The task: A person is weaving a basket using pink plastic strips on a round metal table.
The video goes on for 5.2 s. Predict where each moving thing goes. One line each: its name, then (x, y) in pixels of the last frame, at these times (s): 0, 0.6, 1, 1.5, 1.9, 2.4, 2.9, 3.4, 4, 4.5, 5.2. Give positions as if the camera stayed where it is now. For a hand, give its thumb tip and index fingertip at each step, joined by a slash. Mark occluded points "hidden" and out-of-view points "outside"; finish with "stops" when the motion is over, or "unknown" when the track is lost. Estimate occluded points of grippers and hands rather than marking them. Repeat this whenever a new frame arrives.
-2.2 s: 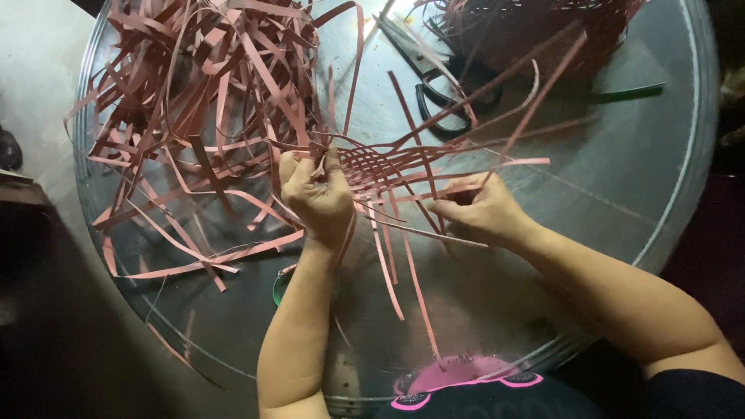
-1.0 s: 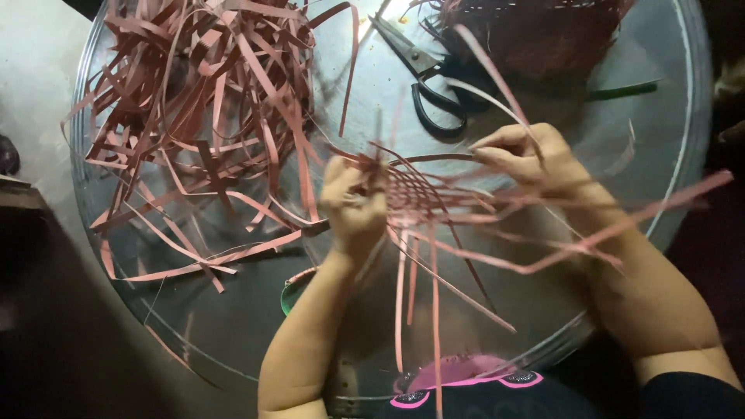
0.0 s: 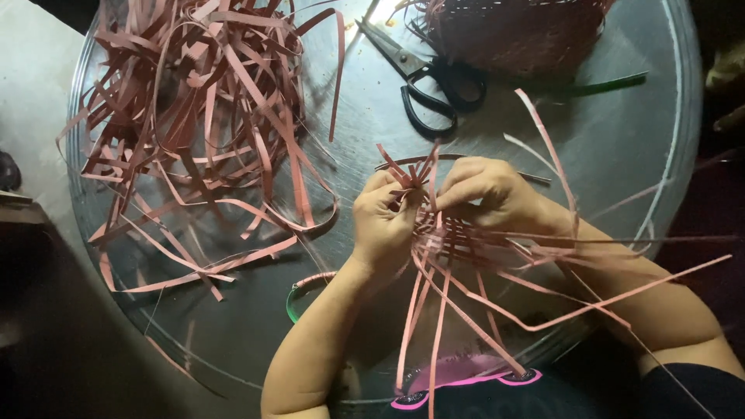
partly woven pink basket: (435, 227) (437, 232) (443, 237) (450, 236) (447, 238) (447, 236) (451, 239) (443, 240) (356, 175) (375, 181) (381, 186)
left hand: (422, 185)/(425, 194) (426, 185)/(429, 192) (431, 195)/(433, 201) (433, 213)/(439, 204) (431, 215)/(431, 218) (437, 221)/(441, 218) (438, 214)/(445, 218) (443, 205)/(447, 202) (332, 156)/(313, 151) (345, 163)/(330, 165) (353, 161)/(345, 166)
right hand: (447, 206)/(431, 212) (450, 211)/(433, 218) (456, 214)/(433, 220) (462, 207)/(457, 203) (443, 207)/(432, 198) (450, 208)/(438, 201) (451, 210)/(453, 210) (443, 218)/(444, 199) (450, 175)/(445, 168) (448, 195)/(437, 168) (438, 207)/(421, 172)

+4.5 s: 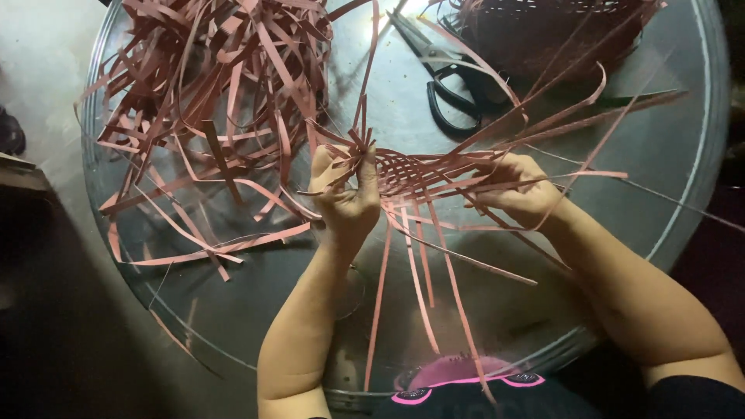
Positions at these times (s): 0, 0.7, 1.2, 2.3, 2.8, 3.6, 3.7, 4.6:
partly woven pink basket: (399, 175) (407, 180) (411, 177) (445, 194) (450, 215) (453, 217) (453, 218) (454, 226)
left hand: (373, 153)/(358, 155) (381, 153)/(373, 156) (388, 155)/(374, 156) (419, 183)/(429, 182) (444, 196)/(448, 195) (451, 214)/(455, 194) (451, 214)/(456, 191) (450, 221)/(458, 209)
right hand: (470, 196)/(461, 168) (460, 206)/(447, 170) (491, 219)/(464, 158) (474, 179)/(465, 181) (467, 211)/(472, 211) (455, 199)/(455, 200) (456, 201)/(455, 202) (452, 215)/(447, 215)

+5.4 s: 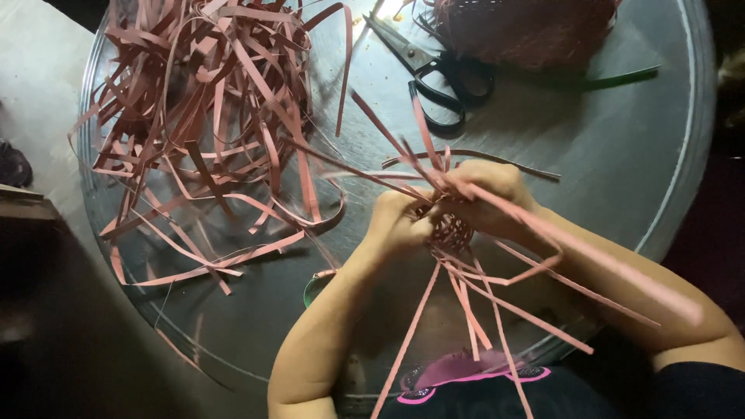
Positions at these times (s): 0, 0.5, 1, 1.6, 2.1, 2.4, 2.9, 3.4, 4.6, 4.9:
partly woven pink basket: (447, 226) (432, 212) (420, 197) (431, 202) (430, 208) (430, 211) (438, 214) (437, 215) (444, 226) (450, 225)
left hand: (441, 210)/(437, 215) (418, 184)/(425, 191) (403, 169)/(405, 171) (417, 184)/(412, 194) (412, 180)/(413, 177) (421, 172)/(422, 172) (428, 194)/(433, 195) (411, 219)/(414, 210) (444, 221)/(438, 211) (453, 204)/(449, 211)
right hand: (435, 200)/(439, 188) (446, 176)/(448, 152) (456, 168)/(445, 163) (446, 183)/(439, 175) (452, 189)/(442, 195) (445, 207)/(439, 198) (442, 188)/(434, 184) (444, 189)/(437, 191) (443, 195)/(451, 198) (450, 194)/(453, 192)

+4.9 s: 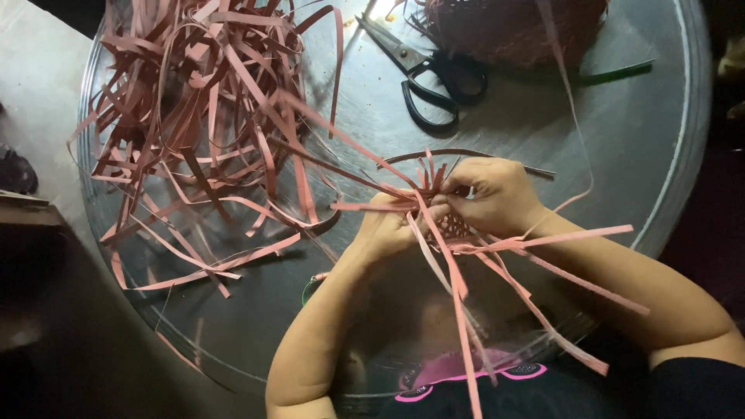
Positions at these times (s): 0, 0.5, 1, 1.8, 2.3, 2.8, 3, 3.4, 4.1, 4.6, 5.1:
partly woven pink basket: (442, 225) (430, 237) (419, 244) (384, 199) (403, 204) (426, 226) (424, 228) (418, 224) stops
left hand: (444, 204)/(441, 211) (445, 199)/(443, 222) (430, 206)/(428, 224) (364, 162)/(348, 146) (369, 181)/(386, 161) (412, 196)/(412, 183) (412, 202)/(407, 188) (416, 204)/(408, 193) (411, 195)/(417, 195) (422, 199)/(411, 190) (420, 189)/(413, 183)
right hand: (442, 194)/(445, 192) (430, 210)/(437, 208) (424, 209)/(431, 211) (535, 370)/(546, 382) (729, 159)/(722, 162) (427, 194)/(421, 190) (430, 192)/(421, 195) (432, 184)/(420, 194) (435, 196)/(421, 194) (429, 194)/(418, 189) (433, 191)/(416, 188)

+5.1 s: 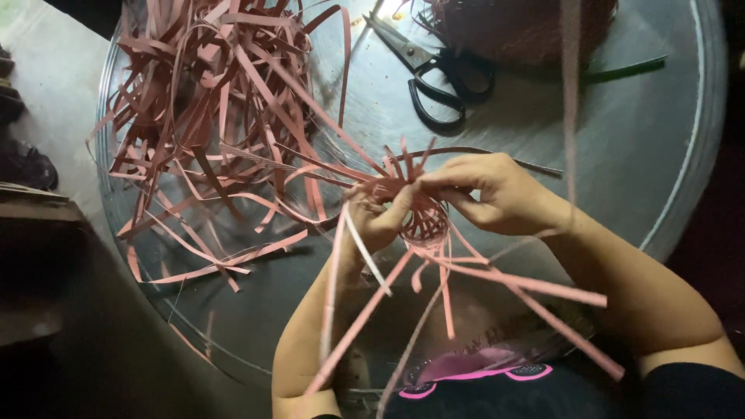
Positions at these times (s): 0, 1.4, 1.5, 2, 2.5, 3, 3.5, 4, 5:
partly woven pink basket: (423, 216) (417, 196) (423, 202) (422, 201) (417, 201) (420, 203) (420, 208) (424, 224) (421, 234)
left hand: (424, 185)/(417, 179) (408, 195)/(407, 172) (411, 202)/(412, 177) (413, 194)/(407, 193) (410, 201)/(392, 207) (409, 209)/(394, 210) (410, 205)/(403, 204) (417, 218)/(413, 208) (424, 239)/(427, 231)
right hand: (437, 187)/(419, 184) (424, 182)/(424, 177) (426, 188)/(424, 188) (423, 189)/(418, 185) (425, 189)/(420, 176) (421, 175)/(413, 174) (415, 188)/(410, 183) (414, 207)/(425, 193) (420, 215)/(420, 204)

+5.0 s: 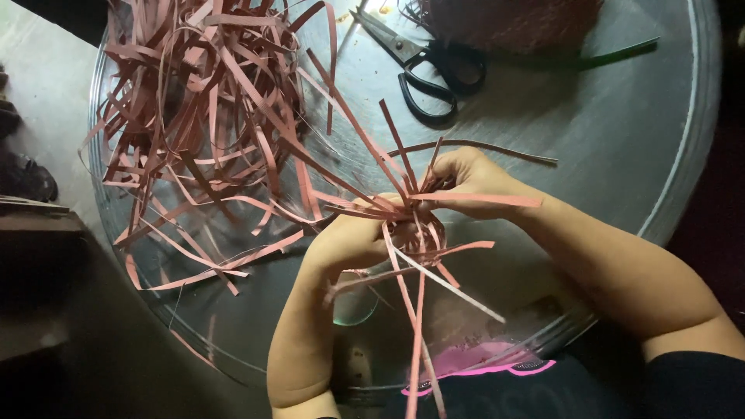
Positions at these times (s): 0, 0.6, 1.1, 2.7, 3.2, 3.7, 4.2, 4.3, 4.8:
partly woven pink basket: (417, 228) (421, 227) (421, 225) (395, 179) (395, 179) (413, 196) (416, 195) (417, 197) (421, 198)
left hand: (419, 234)/(422, 225) (426, 216)/(423, 219) (431, 211)/(429, 208) (375, 186)/(379, 161) (389, 160)/(387, 167) (415, 186)/(414, 172) (418, 190)/(421, 182) (419, 192)/(421, 182) (418, 190)/(421, 194)
right hand: (416, 209)/(415, 199) (417, 205)/(417, 198) (443, 194)/(427, 197) (396, 236)/(399, 196) (406, 209)/(403, 201) (406, 198)/(410, 190) (418, 194)/(416, 158) (421, 195)/(416, 146) (420, 193)/(413, 177)

